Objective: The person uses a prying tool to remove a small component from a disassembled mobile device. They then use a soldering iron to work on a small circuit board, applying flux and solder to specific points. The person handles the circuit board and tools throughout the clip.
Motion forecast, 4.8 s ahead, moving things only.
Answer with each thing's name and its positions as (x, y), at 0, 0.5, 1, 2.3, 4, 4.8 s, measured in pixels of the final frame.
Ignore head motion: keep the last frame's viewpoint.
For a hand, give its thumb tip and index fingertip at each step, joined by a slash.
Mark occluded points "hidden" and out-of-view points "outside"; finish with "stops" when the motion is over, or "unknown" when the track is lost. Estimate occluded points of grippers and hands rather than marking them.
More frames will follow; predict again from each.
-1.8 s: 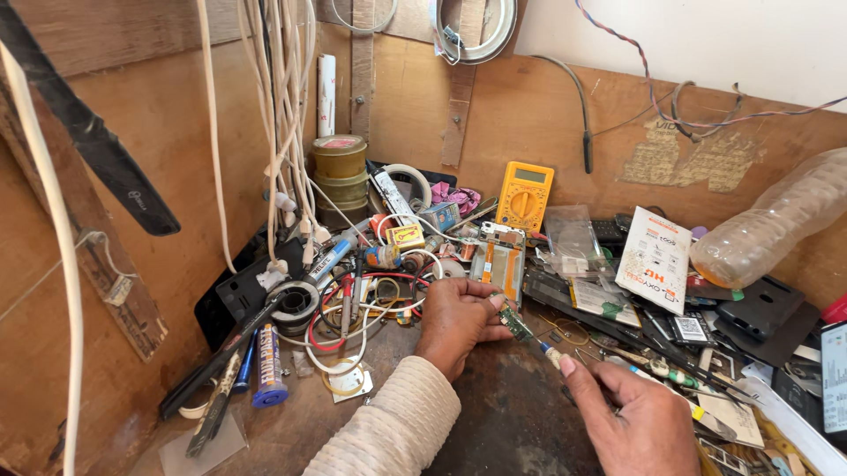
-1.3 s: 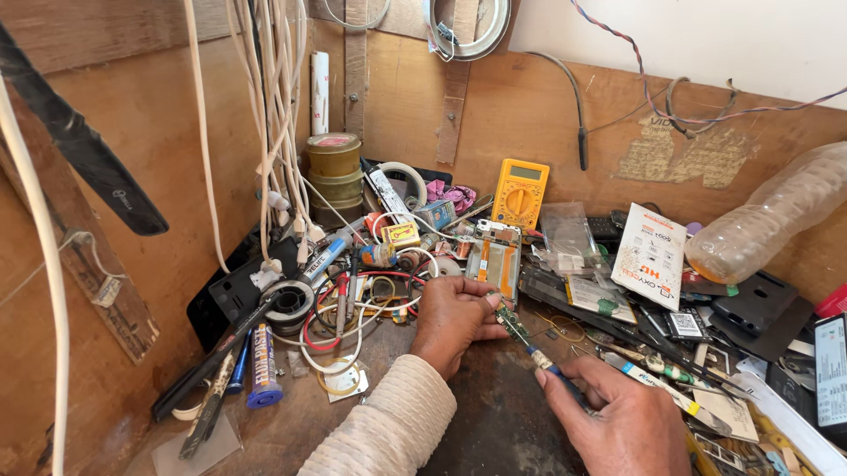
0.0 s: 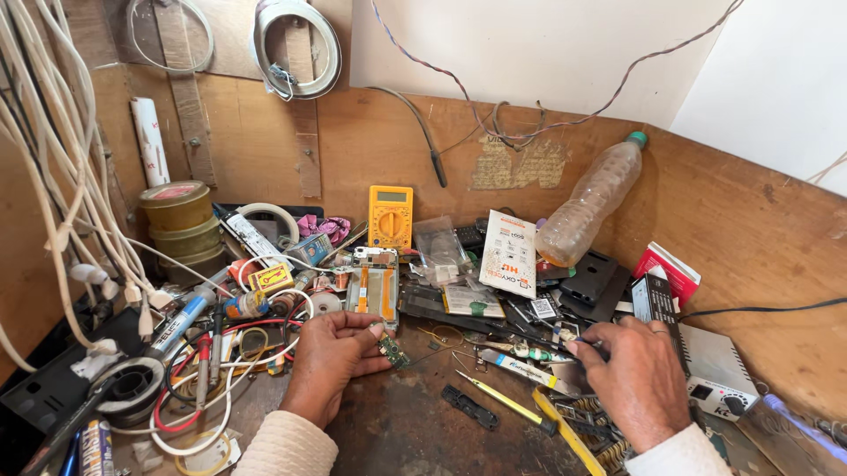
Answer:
purple soldering iron: (798, 426) (798, 426) (798, 426) (798, 426) hidden (457, 334)
left hand: (377, 327)/(379, 324) (362, 319)/(367, 319) (364, 322)/(368, 319) (371, 317)/(372, 313) (385, 310)/(384, 306) (376, 313)/(374, 307)
right hand: (577, 349)/(591, 341) (644, 351)/(653, 341) outside (723, 397)/(746, 416) unknown

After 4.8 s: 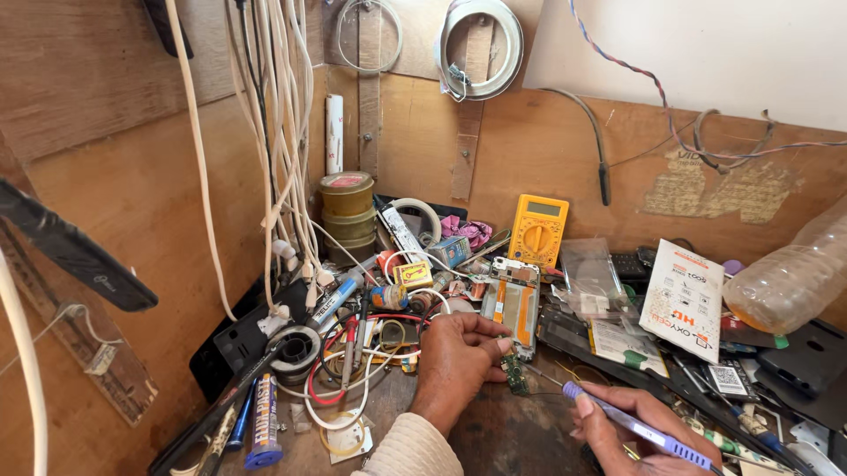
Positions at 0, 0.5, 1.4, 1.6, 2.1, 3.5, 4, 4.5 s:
purple soldering iron: (633, 424) (618, 443) (615, 446) (615, 445) (611, 446) (609, 454) stops
right hand: (583, 398)/(588, 387) (574, 415)/(575, 393) (572, 414)/(574, 395) (573, 416)/(574, 396) stops

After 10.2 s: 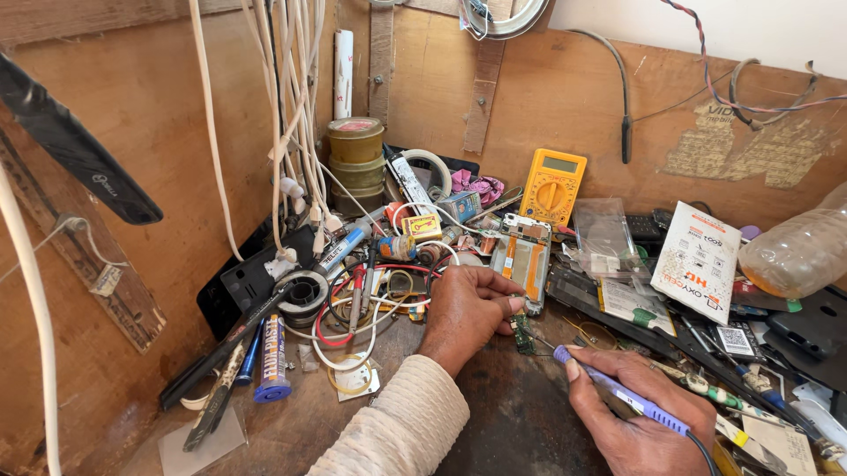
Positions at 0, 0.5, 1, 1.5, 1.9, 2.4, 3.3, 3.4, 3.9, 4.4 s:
purple soldering iron: (618, 390) (618, 389) (616, 390) (624, 390) (617, 389) (617, 389) (618, 389) (619, 389) (627, 388) (634, 379)
right hand: (573, 372)/(577, 346) (574, 373)/(578, 346) (571, 374)/(575, 347) (575, 372)/(579, 348) (572, 373)/(576, 347) (572, 372)/(577, 345) (574, 372)/(577, 344) (572, 372)/(576, 345) (579, 368)/(586, 346) (592, 354)/(593, 329)

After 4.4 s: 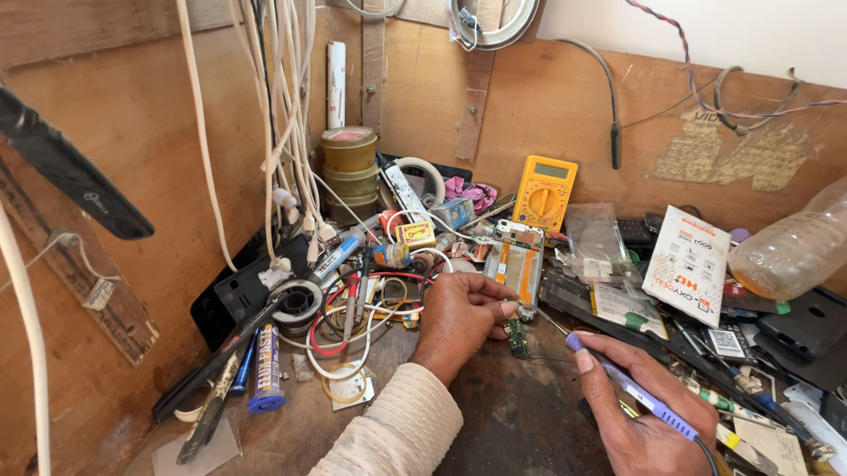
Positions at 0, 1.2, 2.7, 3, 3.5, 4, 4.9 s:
right hand: (586, 360)/(586, 335) (569, 370)/(573, 351) (565, 375)/(570, 352) (569, 373)/(575, 350) (566, 375)/(570, 351) stops

